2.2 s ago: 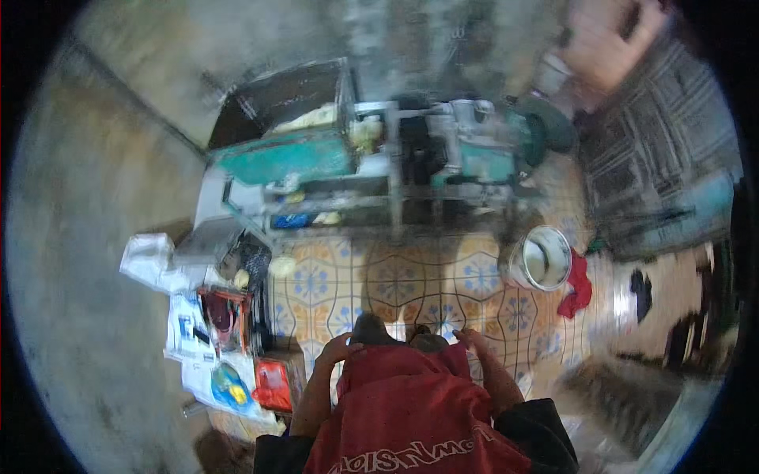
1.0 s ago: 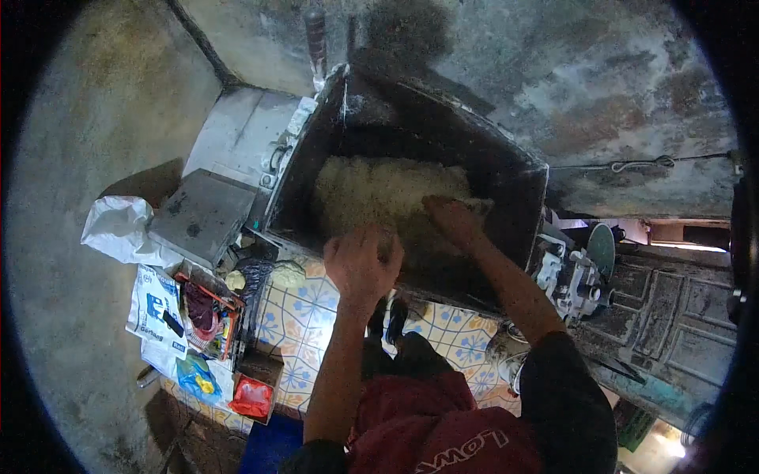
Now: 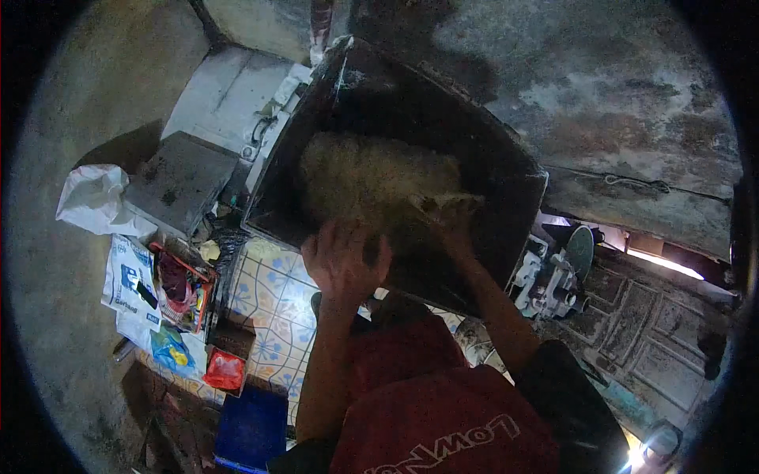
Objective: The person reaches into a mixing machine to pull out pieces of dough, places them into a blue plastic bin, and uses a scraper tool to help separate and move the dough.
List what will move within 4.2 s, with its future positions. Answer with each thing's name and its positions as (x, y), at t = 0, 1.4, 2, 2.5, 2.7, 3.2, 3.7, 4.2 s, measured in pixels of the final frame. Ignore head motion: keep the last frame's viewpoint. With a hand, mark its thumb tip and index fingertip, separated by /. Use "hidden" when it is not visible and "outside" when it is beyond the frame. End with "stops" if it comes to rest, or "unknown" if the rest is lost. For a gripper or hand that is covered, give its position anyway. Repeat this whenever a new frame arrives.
left hand: (380, 238)/(366, 231) (385, 249)/(374, 240) (390, 246)/(378, 239) (393, 245)/(379, 237) (394, 245)/(381, 238) (399, 241)/(384, 228) (423, 232)/(419, 217) (260, 366)/(248, 364)
right hand: (425, 226)/(440, 210) (414, 249)/(444, 223) (409, 256)/(431, 232) (414, 232)/(433, 213) (419, 248)/(431, 231) (419, 237)/(422, 225) (449, 223)/(451, 210) (467, 154)/(472, 137)

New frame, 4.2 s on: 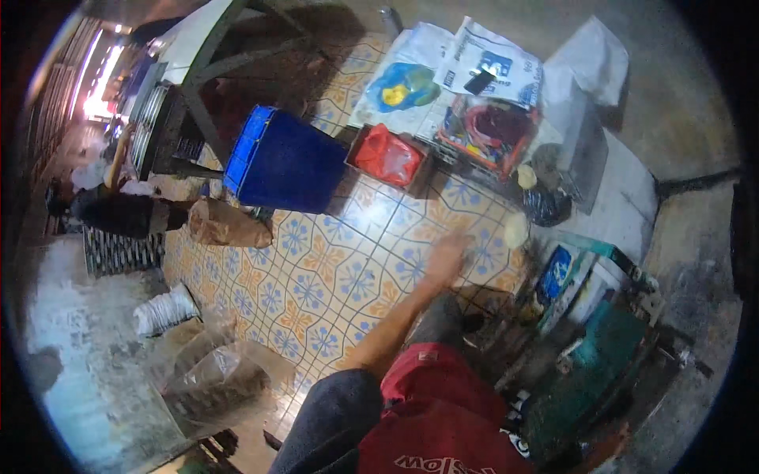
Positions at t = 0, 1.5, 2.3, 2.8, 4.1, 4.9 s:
blue plastic bin: (285, 161) (333, 265) (352, 242) (351, 234) stops
left hand: (468, 257)/(468, 240) (265, 278)/(261, 274) (298, 242)/(298, 240) (488, 277)/(495, 268) (610, 401)/(615, 396) (563, 308)/(572, 297)
right hand: (617, 426)/(623, 426) (471, 343)/(476, 343) (458, 355)/(466, 352) (574, 442)/(578, 442) (549, 406)/(565, 402) (576, 341)/(572, 341)

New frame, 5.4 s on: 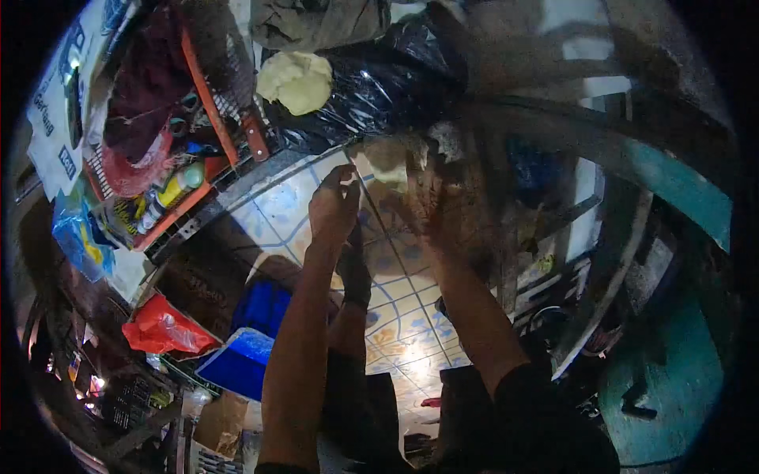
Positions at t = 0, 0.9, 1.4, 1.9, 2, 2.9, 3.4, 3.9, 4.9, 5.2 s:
metal scraper with wooden handle: (245, 113) (245, 113) (245, 113) (245, 113) (245, 113) (242, 104) (289, 259) hidden hidden hidden
large round dough ball: (389, 159) (407, 157) (467, 254) (394, 75) (391, 75) (394, 74) (394, 74) (394, 74) hidden hidden
left hand: (356, 184)/(351, 171) (395, 163)/(382, 154) (386, 152)/(380, 153) (377, 131)/(381, 137) (383, 128)/(391, 136) (288, 131)/(263, 146) (353, 326)/(322, 286) unknown
right hand: (405, 194)/(415, 158) (410, 171)/(409, 145) (479, 273)/(475, 231) (411, 61)/(418, 44) (408, 63)/(426, 37) (426, 113)/(429, 112) (305, 289)/(316, 268) unknown

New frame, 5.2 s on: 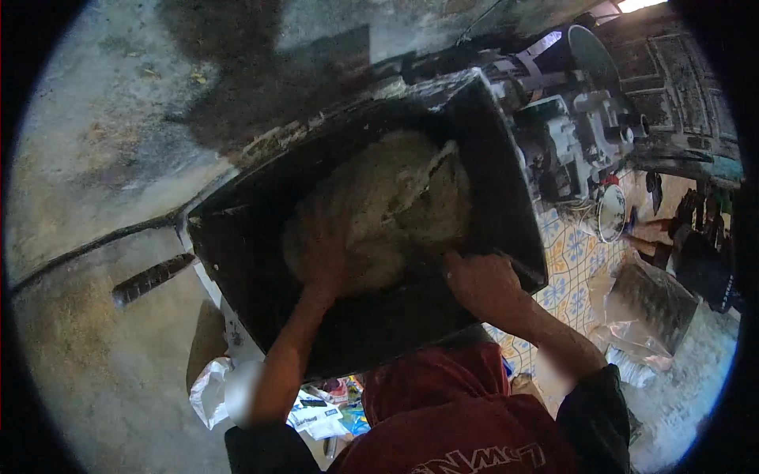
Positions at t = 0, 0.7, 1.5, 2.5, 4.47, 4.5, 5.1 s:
metal scraper with wooden handle: (429, 254) (369, 236) hidden hidden hidden hidden (379, 246)
long torn piece of dough: hidden (328, 255) (305, 309) (295, 252) (313, 318) (315, 323) (287, 419)
left hand: (362, 250)/(346, 211) (348, 270)/(329, 247) (309, 338)/(287, 326) (326, 237)/(310, 217) (331, 324)/(310, 312) (329, 329)/(310, 318) (289, 447)/(269, 430)
right hand: (453, 278)/(456, 269) (391, 255)/(388, 244) (398, 270)/(390, 259) (428, 276)/(410, 247) (352, 285)/(343, 273) (348, 283)/(339, 271) (400, 263)/(379, 236)

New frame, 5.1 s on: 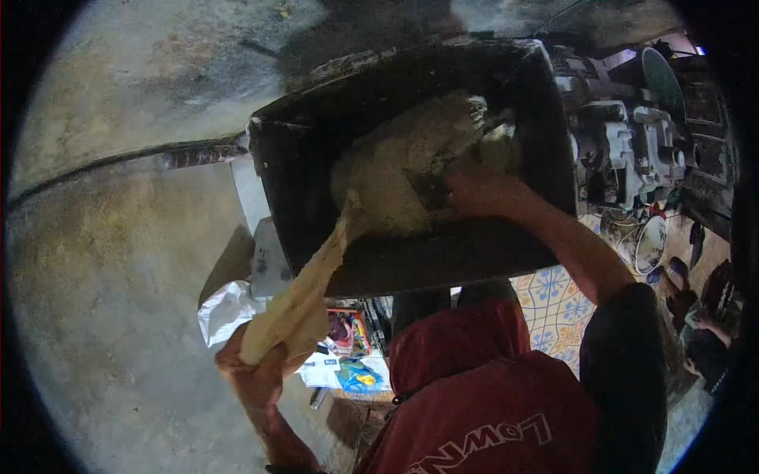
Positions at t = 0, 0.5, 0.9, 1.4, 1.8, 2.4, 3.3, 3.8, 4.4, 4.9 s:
blue plastic bin: hidden hidden hidden hidden (480, 352) (480, 352) (483, 324) (498, 335) stops
metal scraper with wooden handle: (432, 190) (345, 188) (370, 141) (471, 132) (580, 278) (441, 357) (448, 342) (483, 340) (489, 322) (484, 346)
long torn piece of dough: (291, 314) (290, 304) (360, 172) (277, 161) (231, 182) (467, 294) (475, 286) (494, 295) (485, 298) (490, 313)
left hand: (280, 344)/(268, 321) (284, 352)/(242, 320) (398, 208)/(350, 172) (258, 178)/(244, 147) unknown
right hand: (447, 210)/(434, 180) (362, 229)/(361, 202) (366, 197)/(372, 187) (476, 185)/(485, 150) (554, 299)/(552, 289) (439, 345)/(436, 345) (449, 337)/(443, 334) (484, 334)/(477, 333) (488, 317)/(486, 312) (479, 332)/(478, 330)

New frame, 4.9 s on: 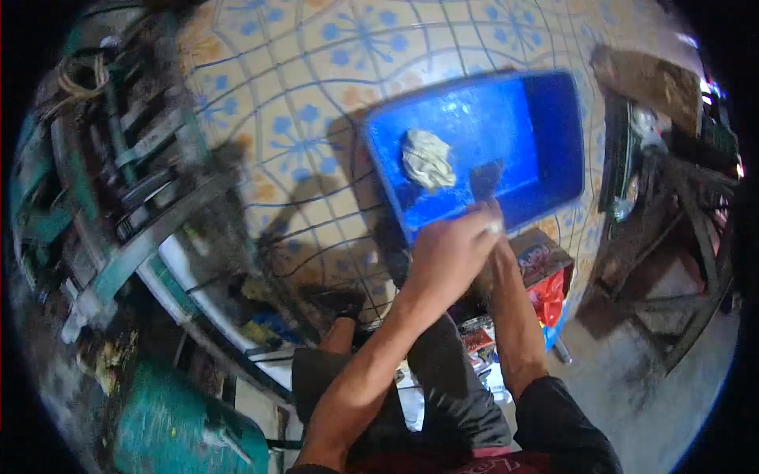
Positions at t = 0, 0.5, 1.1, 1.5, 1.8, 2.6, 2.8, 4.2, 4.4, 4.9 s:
metal scraper with wooden handle: (485, 186) (278, 271) hidden hidden (125, 466) (143, 444) (185, 430) (171, 418) (183, 403) (162, 461)
ragged torn piece of dough: hidden hidden hidden hidden (189, 458) outside outside (199, 452) (212, 469) outside
left hand: (460, 236)/(455, 224) outside (160, 406)/(132, 396) (160, 385)/(150, 371) (193, 462)/(178, 452) outside outside (204, 461)/(200, 449) outside/(213, 467) outside
right hand: (451, 205)/(449, 201) (333, 331)/(348, 309) unknown

